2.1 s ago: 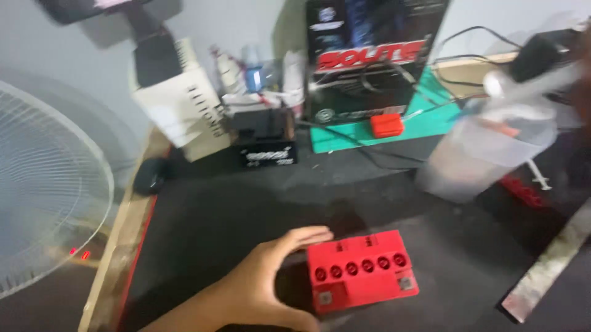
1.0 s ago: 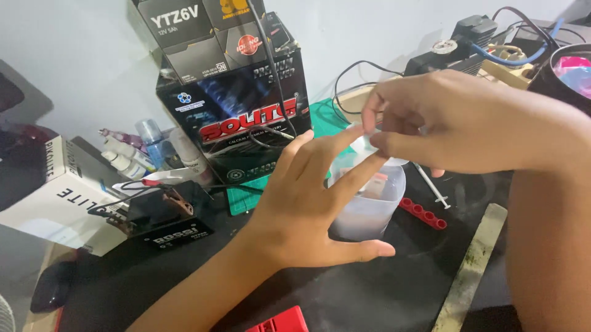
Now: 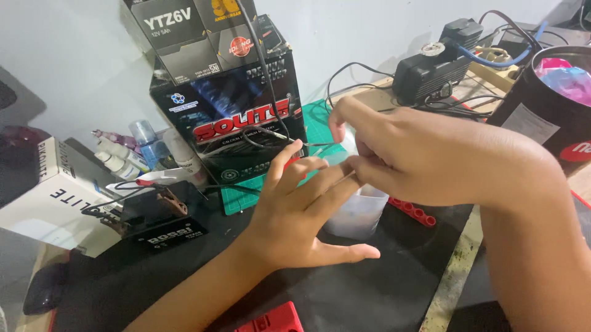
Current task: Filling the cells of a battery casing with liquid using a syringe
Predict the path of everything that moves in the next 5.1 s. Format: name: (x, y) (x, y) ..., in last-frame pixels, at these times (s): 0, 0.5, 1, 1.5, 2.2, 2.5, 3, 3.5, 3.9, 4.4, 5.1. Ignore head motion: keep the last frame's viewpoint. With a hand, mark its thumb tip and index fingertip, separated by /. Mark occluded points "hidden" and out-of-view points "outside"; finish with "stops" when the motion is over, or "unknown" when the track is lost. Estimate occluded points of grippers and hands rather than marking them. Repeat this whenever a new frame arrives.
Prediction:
large syringe with white plunger and blue tip: hidden hidden (357, 173) (360, 166) (359, 150) (358, 152) hidden hidden hidden hidden (349, 174)
left hand: (380, 254)/(364, 177) (379, 242)/(361, 179) (379, 233)/(365, 181) (380, 237)/(360, 185) (381, 236)/(361, 161) (385, 237)/(364, 162) (380, 232)/(355, 157) (374, 230)/(351, 161) (375, 235)/(354, 162) (376, 240)/(358, 165) (353, 194)/(343, 171)
right hand: (356, 163)/(344, 150) (351, 168)/(341, 147) (353, 149)/(346, 122) (360, 134)/(356, 103) (363, 113)/(354, 78) (357, 116)/(351, 78) (346, 115)/(335, 77) (338, 113)/(329, 79) (336, 113)/(330, 82) (346, 118)/(337, 83) (330, 137)/(321, 116)

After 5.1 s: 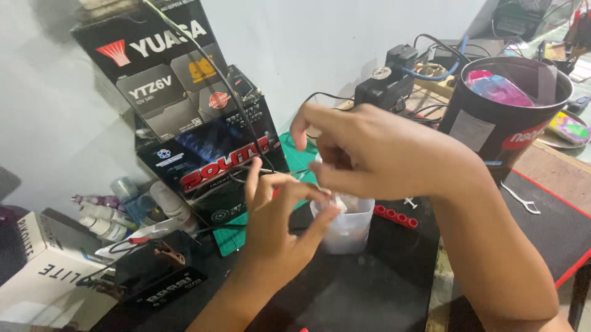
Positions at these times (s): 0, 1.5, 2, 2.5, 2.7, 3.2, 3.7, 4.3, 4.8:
large syringe with white plunger and blue tip: (332, 196) (405, 182) (339, 200) outside outside outside outside outside outside
left hand: (339, 212)/(327, 193) outside outside outside outside outside outside outside outside
right hand: (312, 168)/(301, 151) (450, 161)/(386, 179) (362, 154)/(335, 193) (133, 329)/outside (142, 321)/outside (148, 327)/outside outside outside outside

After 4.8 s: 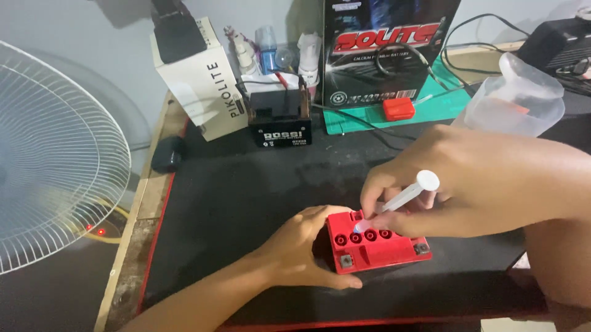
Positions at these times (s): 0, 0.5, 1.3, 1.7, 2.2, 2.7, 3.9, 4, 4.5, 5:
large syringe with white plunger and blue tip: (395, 202) (395, 213) (388, 224) (384, 203) (383, 201) (371, 200) hidden hidden hidden hidden
red-topped battery casing: (379, 241) (376, 241) (382, 244) (384, 242) (390, 270) stops
left hand: (353, 285)/(352, 214) (354, 284)/(355, 217) (355, 287)/(354, 215) (354, 293)/(351, 208) (361, 236)/(353, 224) (358, 236)/(346, 225) (342, 235)/(350, 215) (345, 233)/(351, 217) (356, 225)/(366, 212) (357, 225)/(362, 213)
right hand: (383, 225)/(376, 223) (387, 226)/(370, 226) (368, 252)/(382, 225) (365, 233)/(379, 217) (358, 239)/(371, 220) (350, 234)/(352, 231) (289, 236)/(302, 228) (293, 229)/(309, 225) (294, 232)/(302, 236) (295, 226)/(321, 227)

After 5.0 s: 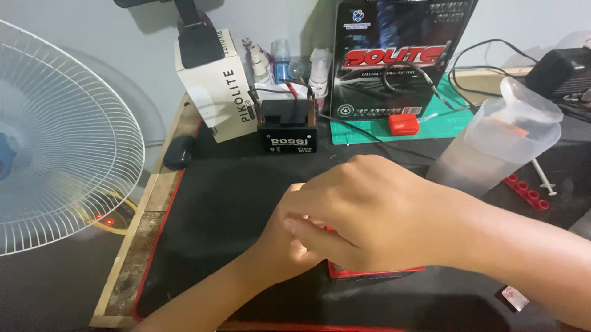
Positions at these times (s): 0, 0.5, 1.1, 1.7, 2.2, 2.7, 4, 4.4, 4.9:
large syringe with white plunger and blue tip: hidden hidden hidden hidden hidden hidden outside (563, 109) (558, 114)
red-topped battery casing: (369, 271) (359, 267) (329, 247) (338, 256) (337, 269) (333, 261) (358, 244) stops
left hand: (348, 231)/(355, 220) (340, 253)/(340, 245) (357, 287)/(359, 238) (356, 284)/(352, 249) (359, 286)/(361, 242) (358, 265)/(360, 224) (383, 220)/(388, 173) (551, 146)/(569, 102) (540, 165)/(572, 103)
right hand: (287, 223)/(312, 227) (297, 222)/(305, 224) (284, 240)/(311, 242) (296, 237)/(312, 232) (295, 225)/(314, 233) (294, 240)/(310, 241) outside (574, 77)/(566, 97) (552, 90)/(559, 101)

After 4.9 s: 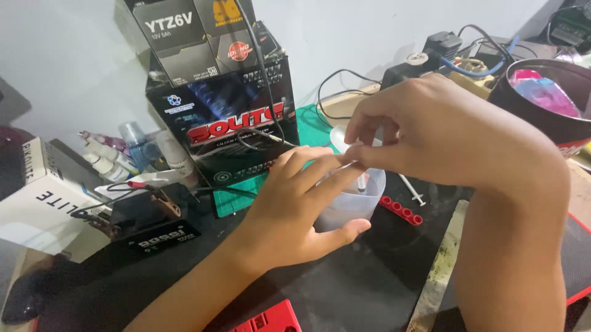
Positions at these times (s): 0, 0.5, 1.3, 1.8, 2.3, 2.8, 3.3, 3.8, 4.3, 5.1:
large syringe with white plunger and blue tip: (362, 175) (356, 173) (348, 160) (347, 149) (347, 138) (343, 134) (342, 133) (329, 136) (336, 137) (346, 156)
left hand: (367, 225)/(366, 166) (356, 222)/(358, 164) (369, 229)/(347, 176) (367, 223)/(344, 174) (368, 221)/(351, 167) (367, 219)/(345, 163) (365, 218)/(343, 159) (355, 214)/(326, 167) (358, 211)/(340, 166) (362, 220)/(352, 172)
right hand: (348, 155)/(361, 159) (349, 149)/(368, 159) (349, 162)/(361, 165) (353, 138)/(354, 147) (347, 133)/(349, 139) (340, 125)/(347, 134) (339, 120)/(341, 130) (325, 126)/(330, 134) (326, 125)/(331, 131) (353, 129)/(349, 138)

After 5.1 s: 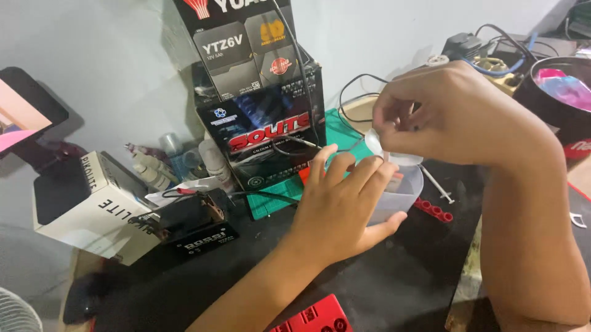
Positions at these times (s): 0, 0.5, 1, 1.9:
large syringe with white plunger and blue tip: (386, 153) (389, 159) (423, 165) (315, 201)
left hand: (401, 212)/(391, 167) (395, 174)/(386, 155) (425, 183)/(410, 157) outside/(267, 329)
right hand: (394, 128)/(390, 137) (393, 148)/(390, 148) (439, 168)/(406, 188) (343, 160)/(325, 196)

